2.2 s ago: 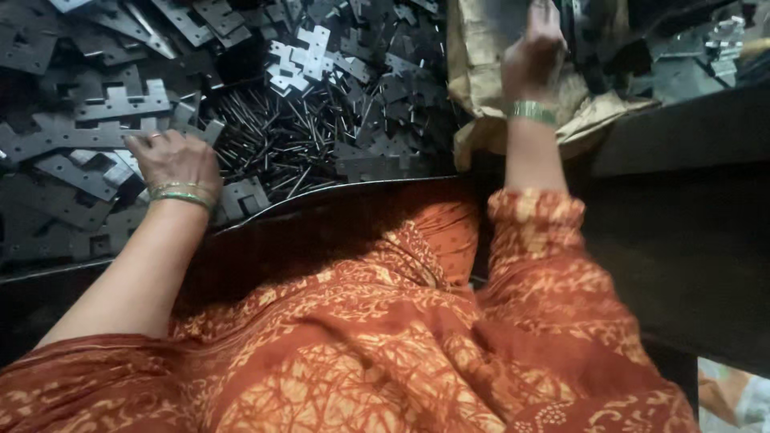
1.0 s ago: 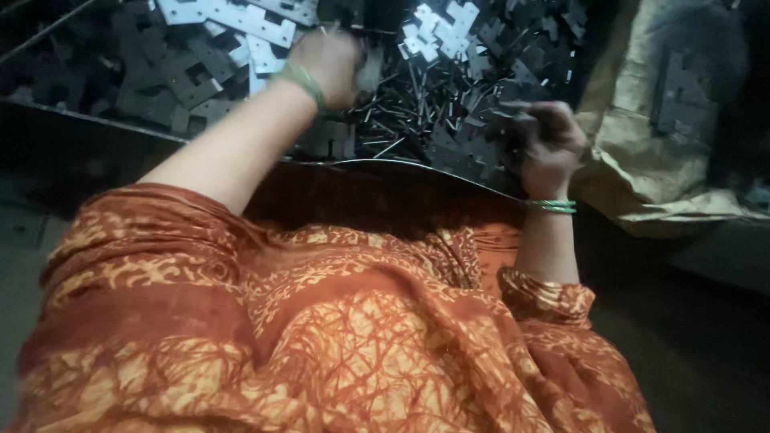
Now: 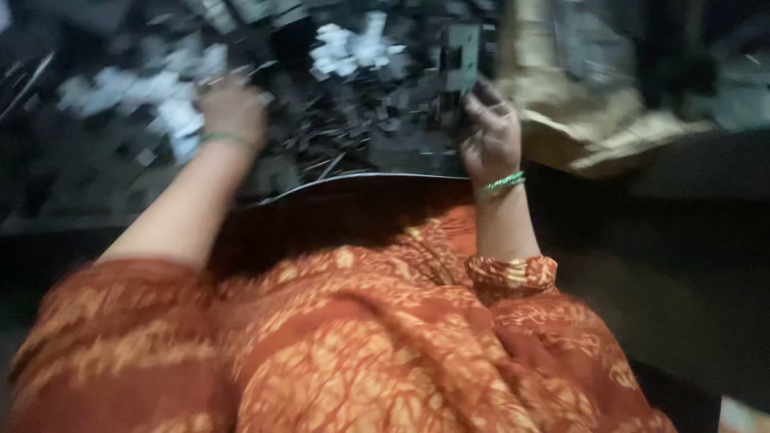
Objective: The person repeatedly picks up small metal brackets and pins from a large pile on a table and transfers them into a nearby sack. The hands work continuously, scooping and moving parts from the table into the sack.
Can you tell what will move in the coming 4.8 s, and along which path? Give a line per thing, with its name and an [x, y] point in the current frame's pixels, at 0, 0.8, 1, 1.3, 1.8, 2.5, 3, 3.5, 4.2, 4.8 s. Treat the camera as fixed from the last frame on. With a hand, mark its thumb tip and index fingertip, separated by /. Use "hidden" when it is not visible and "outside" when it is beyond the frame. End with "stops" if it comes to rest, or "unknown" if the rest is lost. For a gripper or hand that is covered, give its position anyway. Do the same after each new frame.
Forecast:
notched steel hinge leaf: hidden [358, 122] [365, 132] [361, 115] [211, 99] [327, 153] [347, 113] [661, 68] hidden hidden
tabbed steel hinge leaf: hidden hidden [409, 133] [430, 99] [438, 91] [401, 106] [363, 123] [663, 70] hidden hidden
notched steel hinge leaf: hidden hidden hidden hidden hidden hidden hidden [222, 66] [255, 77] [226, 60]
tabbed steel hinge leaf: hidden hidden hidden hidden hidden hidden hidden hidden [408, 136] [433, 110]
left hand: [262, 106]/[259, 102] [333, 126]/[337, 116] [348, 137]/[345, 134] [338, 124]/[344, 115] [199, 66]/[204, 56] [319, 126]/[345, 121] [355, 125]/[357, 113] [229, 108]/[243, 95] [281, 71]/[287, 61] [227, 51]/[237, 51]
right hand: [477, 100]/[479, 75] [406, 153]/[398, 131] [416, 152]/[404, 133] [441, 96]/[445, 81] [467, 72]/[476, 62] [422, 122]/[406, 122] [359, 140]/[355, 98] [634, 67]/[645, 47] [420, 149]/[409, 136] [433, 125]/[439, 94]

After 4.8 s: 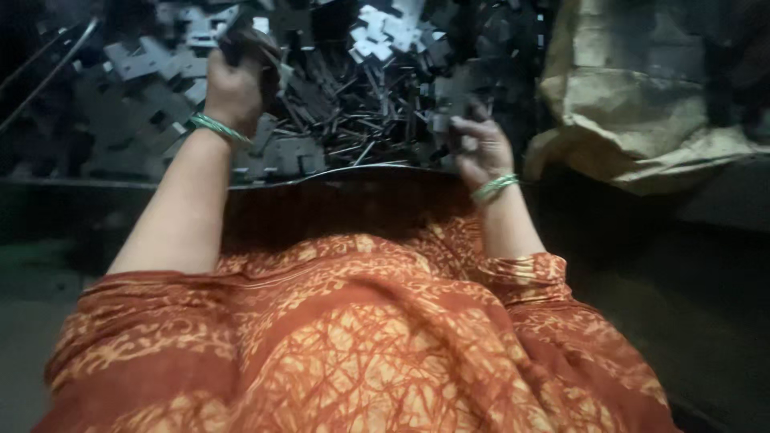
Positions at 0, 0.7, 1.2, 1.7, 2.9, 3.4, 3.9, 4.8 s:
notched steel hinge leaf: [255, 54] [408, 88] hidden hidden hidden hidden hidden hidden
tabbed steel hinge leaf: [460, 106] [415, 104] hidden hidden hidden hidden hidden hidden
notched steel hinge leaf: hidden hidden hidden [274, 51] hidden [356, 143] [607, 62] hidden
tabbed steel hinge leaf: hidden hidden hidden [445, 96] [458, 97] [440, 101] [612, 66] hidden
left hand: [256, 44]/[266, 45] [319, 132]/[303, 101] [317, 83]/[323, 73] [293, 12]/[295, 3] [348, 61]/[348, 53] [351, 111]/[364, 105] [267, 138]/[271, 122] [341, 62]/[342, 7]
right hand: [460, 121]/[467, 89] [458, 114]/[459, 87] [546, 65]/[553, 42] [446, 120]/[440, 85] [469, 122]/[469, 90] [432, 122]/[421, 101] [625, 41]/[647, 22] [465, 134]/[457, 122]

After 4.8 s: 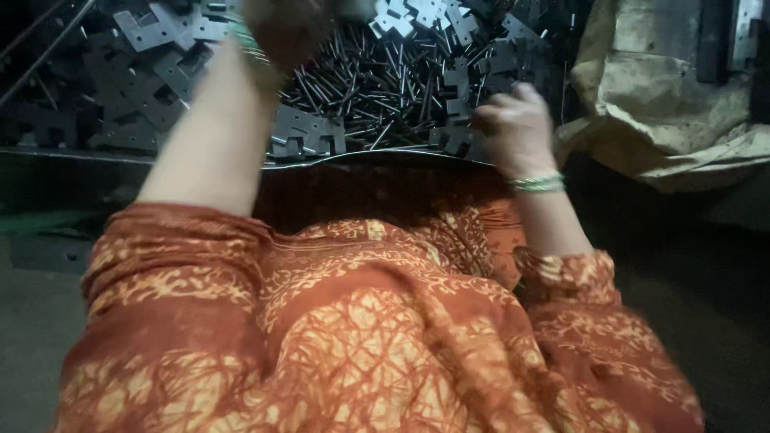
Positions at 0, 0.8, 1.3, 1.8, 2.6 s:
notched steel hinge leaf: [343, 12] [329, 7] [432, 74] hidden hidden
tabbed steel hinge leaf: [484, 108] [518, 64] [446, 87] hidden hidden
left hand: [371, 39]/outside [350, 47]/[355, 37] [397, 121]/[405, 85] [296, 95]/[291, 98] [403, 78]/[404, 73]
right hand: [488, 127]/[481, 113] [521, 73]/[526, 48] [468, 101]/[466, 77] [536, 75]/[537, 69] [550, 92]/[575, 66]

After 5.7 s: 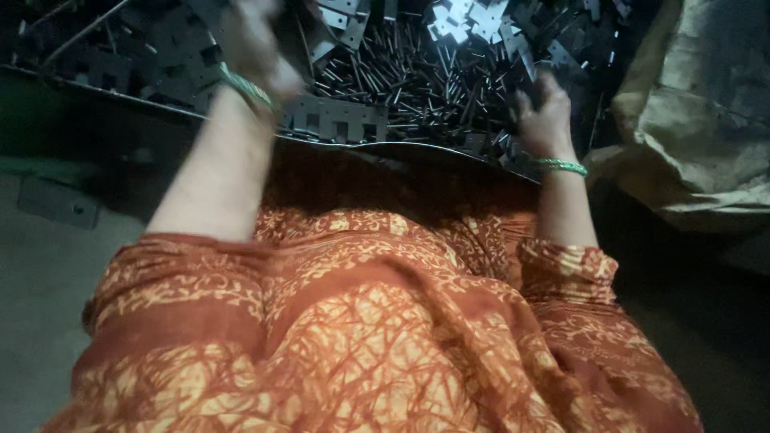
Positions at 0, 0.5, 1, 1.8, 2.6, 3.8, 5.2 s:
notched steel hinge leaf: [303, 38] [481, 86] hidden hidden hidden hidden hidden
tabbed steel hinge leaf: [525, 90] [497, 100] hidden hidden hidden hidden hidden
notched steel hinge leaf: hidden hidden hidden [310, 72] outside hidden hidden
tabbed steel hinge leaf: hidden hidden hidden [538, 86] [493, 96] hidden hidden
left hand: outside [436, 99]/[445, 88] [326, 131]/[350, 101] [316, 80]/[297, 57] [392, 23]/[390, 9] [314, 127]/[309, 103] [374, 33]/[375, 26]
right hand: [510, 99]/[514, 80] [518, 120]/[531, 89] [654, 92]/[674, 66] [540, 103]/[546, 79] [484, 103]/[506, 97] [673, 63]/[705, 36] [521, 77]/[529, 56]

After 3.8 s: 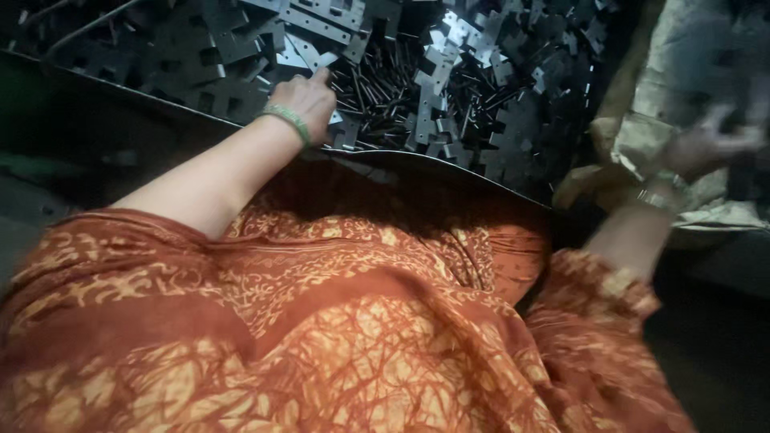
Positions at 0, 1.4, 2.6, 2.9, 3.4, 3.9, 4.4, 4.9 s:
notched steel hinge leaf: hidden hidden [345, 18] outside [413, 18] [430, 80] hidden hidden
tabbed steel hinge leaf: hidden hidden [457, 40] [478, 83] [597, 89] [442, 76] hidden hidden
left hand: [320, 130]/[318, 105] [392, 44]/[393, 37] [345, 30]/[359, 8] [383, 31]/[396, 19] [410, 56]/[421, 30] [441, 50]/[457, 60] [344, 118]/[367, 104] [393, 45]/[399, 23]
right hand: [660, 104]/[690, 84] [532, 104]/[539, 84] [467, 87]/[456, 38] [478, 77]/[477, 67] [558, 85]/[569, 67] [436, 111]/[431, 68] [713, 99]/[725, 68] [522, 142]/[535, 110]

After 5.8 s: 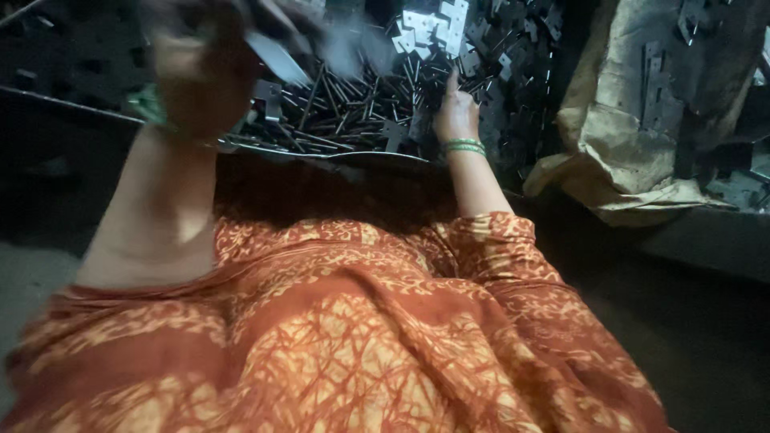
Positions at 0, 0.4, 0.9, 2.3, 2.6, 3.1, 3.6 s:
notched steel hinge leaf: [274, 42] [200, 62] [343, 58] hidden hidden hidden hidden
tabbed steel hinge leaf: hidden [465, 95] [367, 64] hidden hidden hidden hidden
notched steel hinge leaf: hidden hidden hidden [175, 4] [311, 73] [320, 49] [316, 38]
tabbed steel hinge leaf: hidden hidden hidden [437, 33] [371, 73] [410, 66] [319, 61]
left hand: [250, 25]/[266, 8] [180, 16]/[207, 16] [349, 92]/[343, 59] outside [289, 72]/[292, 47] [333, 67]/[339, 46] [292, 21]/[332, 32]
right hand: [446, 109]/[456, 65] [459, 111]/[462, 74] [429, 90]/[439, 54] [435, 47]/[437, 28] [369, 85]/[368, 65] [399, 72]/[403, 45] [337, 109]/[330, 62]

